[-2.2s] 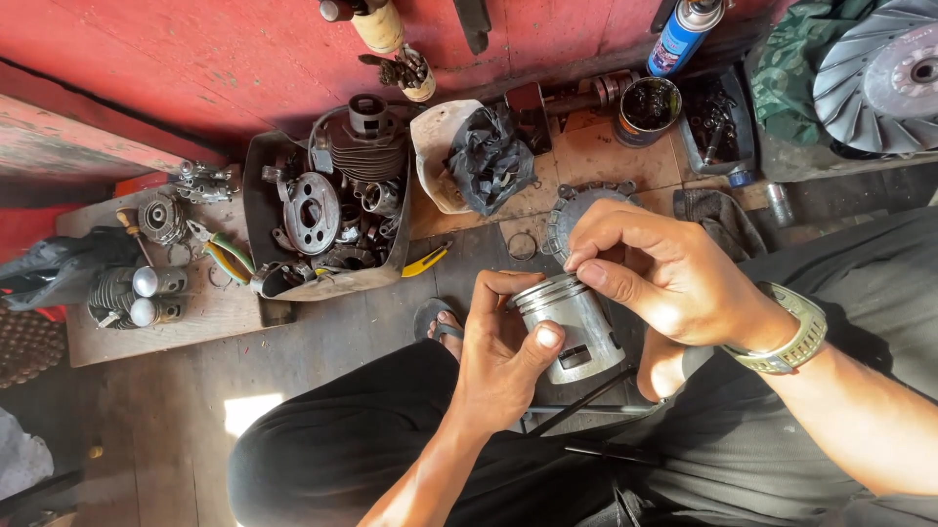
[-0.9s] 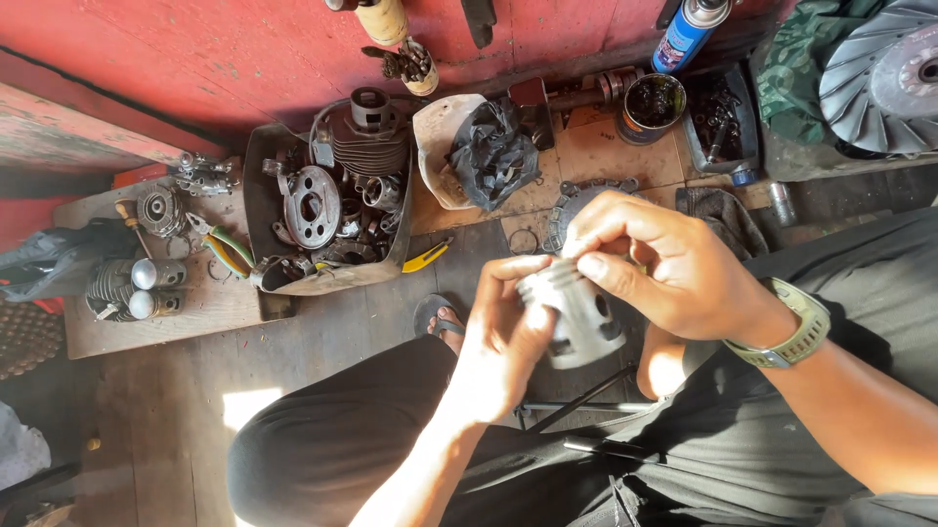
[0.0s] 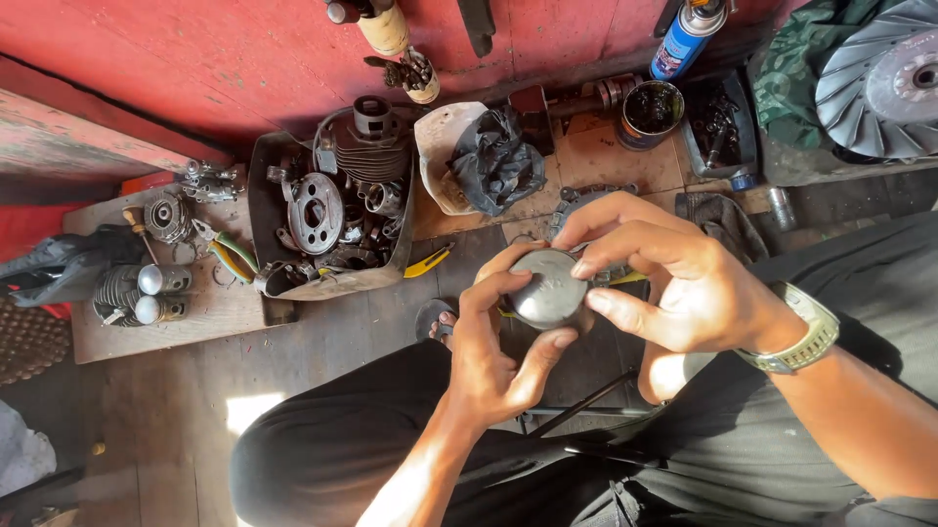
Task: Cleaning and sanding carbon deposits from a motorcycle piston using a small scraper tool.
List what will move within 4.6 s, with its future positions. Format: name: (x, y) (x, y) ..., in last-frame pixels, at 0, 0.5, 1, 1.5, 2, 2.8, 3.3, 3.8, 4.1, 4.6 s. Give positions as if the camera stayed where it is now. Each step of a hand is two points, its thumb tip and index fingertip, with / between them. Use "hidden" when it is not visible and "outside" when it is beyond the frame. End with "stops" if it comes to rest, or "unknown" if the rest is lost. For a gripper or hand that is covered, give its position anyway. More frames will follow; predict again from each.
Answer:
metal motorcycle piston: (548, 293) (552, 306) (544, 297) (541, 300) (542, 300) (528, 295) stops
left hand: (563, 335)/(525, 277) (547, 316)/(517, 282) (552, 313)/(513, 280) (553, 314)/(513, 284) (555, 314)/(514, 286) (556, 320)/(498, 259) (557, 302)/(490, 245) (555, 306)/(486, 246) (556, 308)/(492, 247) (548, 316)/(490, 253)
right hand: (596, 297)/(582, 277) (578, 288)/(566, 275) (574, 294)/(565, 285) (573, 297)/(562, 292) (570, 302)/(562, 293) (561, 301)/(543, 255) (553, 297)/(544, 256) (561, 301)/(551, 252) (561, 304)/(551, 253) (560, 306)/(556, 258)

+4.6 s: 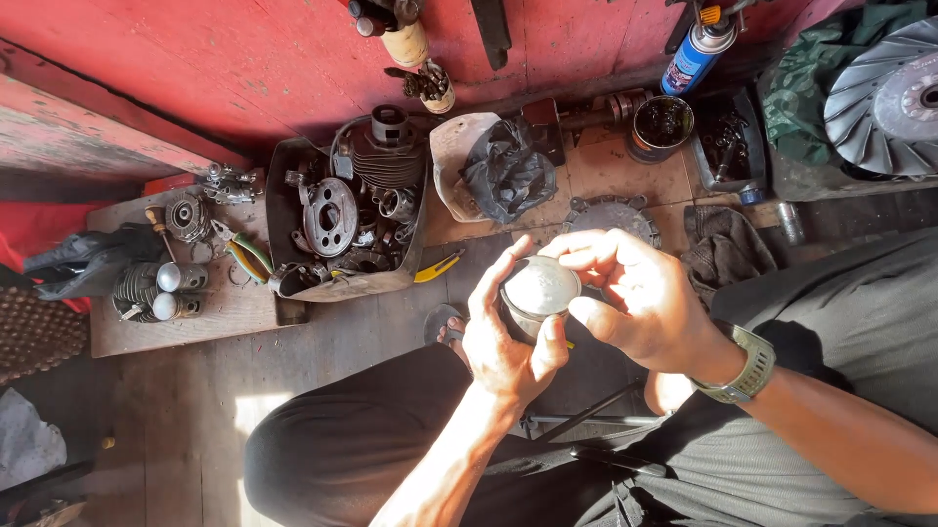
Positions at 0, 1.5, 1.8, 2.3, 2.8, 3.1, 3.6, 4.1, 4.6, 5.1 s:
metal motorcycle piston: (538, 296) (546, 289) (553, 305) (553, 313) (553, 316) (557, 316) (556, 310) (555, 300) (543, 286) (548, 283)
left hand: (558, 318)/(503, 255) (566, 300)/(514, 237) (591, 342)/(527, 255) (581, 338)/(537, 280) (585, 342)/(537, 289) (585, 345)/(542, 286) (583, 331)/(544, 267) (571, 321)/(552, 250) (565, 303)/(517, 237) (558, 298)/(525, 238)
right hand: (569, 309)/(566, 263) (573, 308)/(551, 226) (586, 316)/(547, 255) (586, 323)/(551, 273) (581, 320)/(544, 271) (583, 323)/(546, 269) (586, 322)/(547, 269) (603, 276)/(556, 252) (581, 294)/(551, 240) (567, 313)/(544, 239)

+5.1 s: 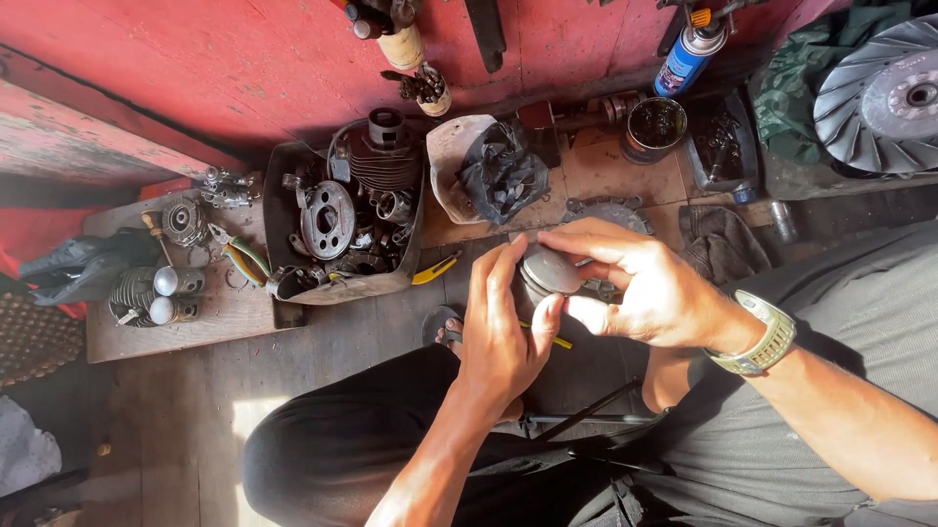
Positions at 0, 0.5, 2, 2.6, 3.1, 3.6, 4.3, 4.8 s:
left hand: (555, 295)/(522, 236) (569, 305)/(522, 245) (564, 313)/(519, 261) (559, 311)/(523, 255) (563, 315)/(525, 258) (549, 305)/(517, 250) (563, 307)/(517, 255) (578, 305)/(524, 255)
right hand: (564, 310)/(541, 237) (567, 310)/(542, 241) (579, 319)/(547, 265) (575, 324)/(548, 284) (579, 321)/(553, 279) (572, 315)/(539, 267) (571, 313)/(533, 254) (588, 310)/(536, 245)

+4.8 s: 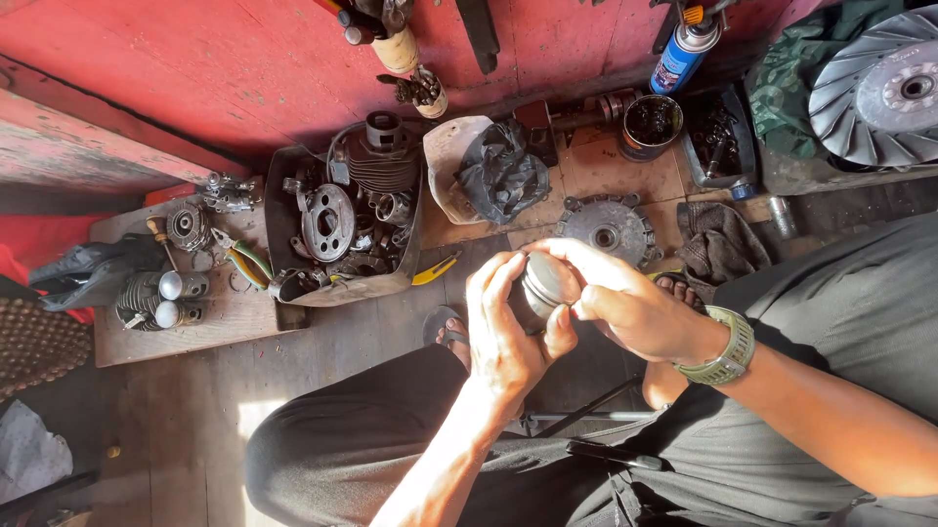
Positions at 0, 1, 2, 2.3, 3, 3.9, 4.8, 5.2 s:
metal motorcycle piston: (542, 290) (542, 288) (534, 288) (538, 296) (539, 302) (538, 305) stops
left hand: (569, 304)/(515, 255) (571, 304)/(511, 253) (508, 304)/(487, 250) (528, 322)/(503, 277) (544, 330)/(515, 298) (536, 321)/(511, 291) stops
right hand: (580, 309)/(528, 245) (583, 303)/(526, 237) (569, 327)/(532, 252) (567, 332)/(533, 265) (569, 321)/(534, 268) (572, 341)/(536, 268) (574, 340)/(542, 266) (569, 340)/(547, 273)

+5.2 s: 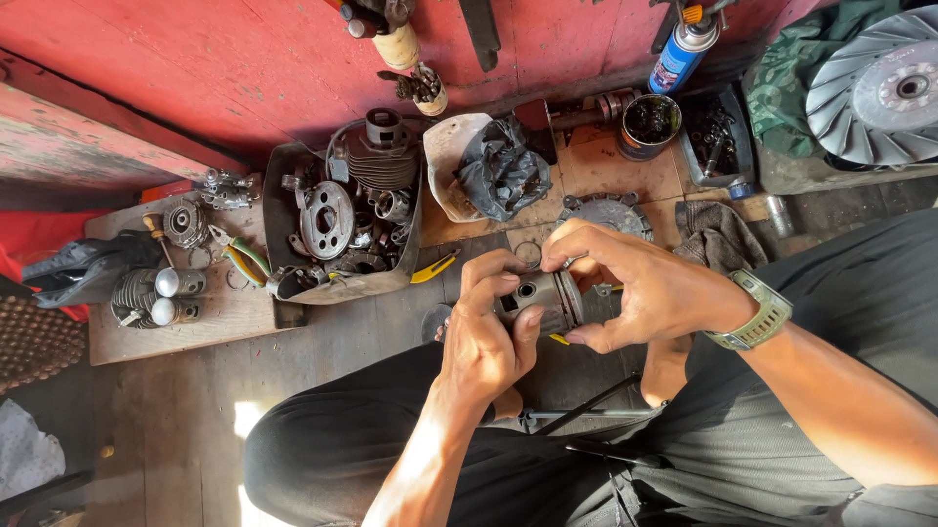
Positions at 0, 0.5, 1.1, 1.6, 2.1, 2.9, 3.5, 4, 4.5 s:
left hand: (537, 315)/(511, 284) (531, 317)/(511, 289) (509, 303)/(500, 294) (508, 301)/(501, 293) (504, 302)/(498, 293) (504, 300)/(497, 290) (497, 285)/(493, 257) (519, 281)/(505, 248) (529, 287)/(507, 253)
right hand: (572, 333)/(550, 266) (567, 343)/(550, 274) (565, 347)/(552, 290) (558, 341)/(540, 284) (557, 340)/(543, 295) (555, 338)/(540, 274) (551, 323)/(536, 262) (557, 326)/(531, 260) (559, 327)/(534, 263)

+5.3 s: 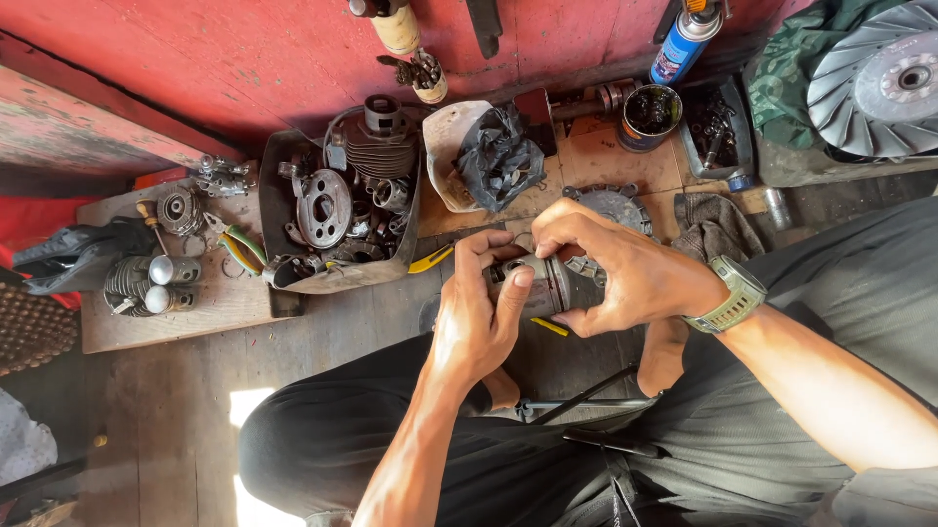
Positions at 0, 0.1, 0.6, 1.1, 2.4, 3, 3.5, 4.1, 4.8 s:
metal motorcycle piston: (531, 285) (532, 287) (517, 275) (465, 247) (488, 249) (532, 268) (536, 275) (576, 316) (554, 290)
thin piston ring: (526, 240) (526, 240) (526, 240) (526, 240) (498, 174) (535, 235) (539, 242) (594, 288) (560, 263)
left hand: (525, 273)/(506, 241) (526, 272)/(507, 242) (504, 253)/(488, 236) (499, 251)/(457, 215) (509, 261)/(469, 214) (500, 261)/(513, 214) (512, 259)/(513, 205) (556, 287)/(589, 265) (511, 260)/(552, 239)
right hand: (557, 318)/(540, 253) (558, 320)/(542, 257) (550, 304)/(520, 242) (528, 231)/(524, 229) (529, 182)/(529, 168) (568, 248)/(561, 244) (572, 254)/(565, 246) (579, 257)/(579, 268) (565, 299)/(549, 256)

